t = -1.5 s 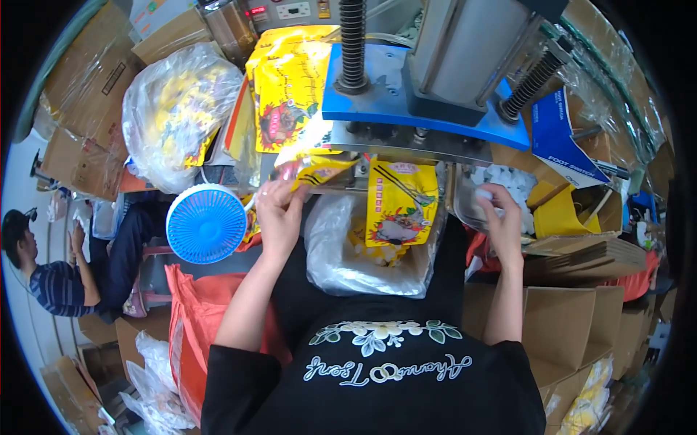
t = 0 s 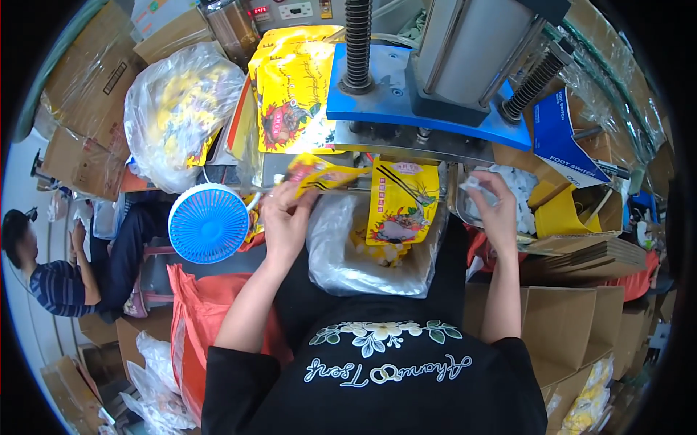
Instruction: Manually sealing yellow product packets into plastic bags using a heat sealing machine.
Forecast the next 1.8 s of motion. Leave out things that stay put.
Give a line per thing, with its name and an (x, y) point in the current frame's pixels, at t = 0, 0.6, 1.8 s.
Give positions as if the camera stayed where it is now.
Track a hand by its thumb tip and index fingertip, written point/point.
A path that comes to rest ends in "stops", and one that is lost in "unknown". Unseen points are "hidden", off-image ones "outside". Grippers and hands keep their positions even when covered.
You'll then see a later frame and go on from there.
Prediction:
yellow printed pouch: (325, 173) (396, 213) (387, 228)
small white plastic spout: (470, 184) (433, 182) (408, 219)
left hand: (313, 195)/(315, 188) (388, 213)/(385, 219) (371, 243)/(371, 234)
right hand: (472, 192)/(474, 177) (437, 193)/(442, 172) (413, 222)/(411, 209)

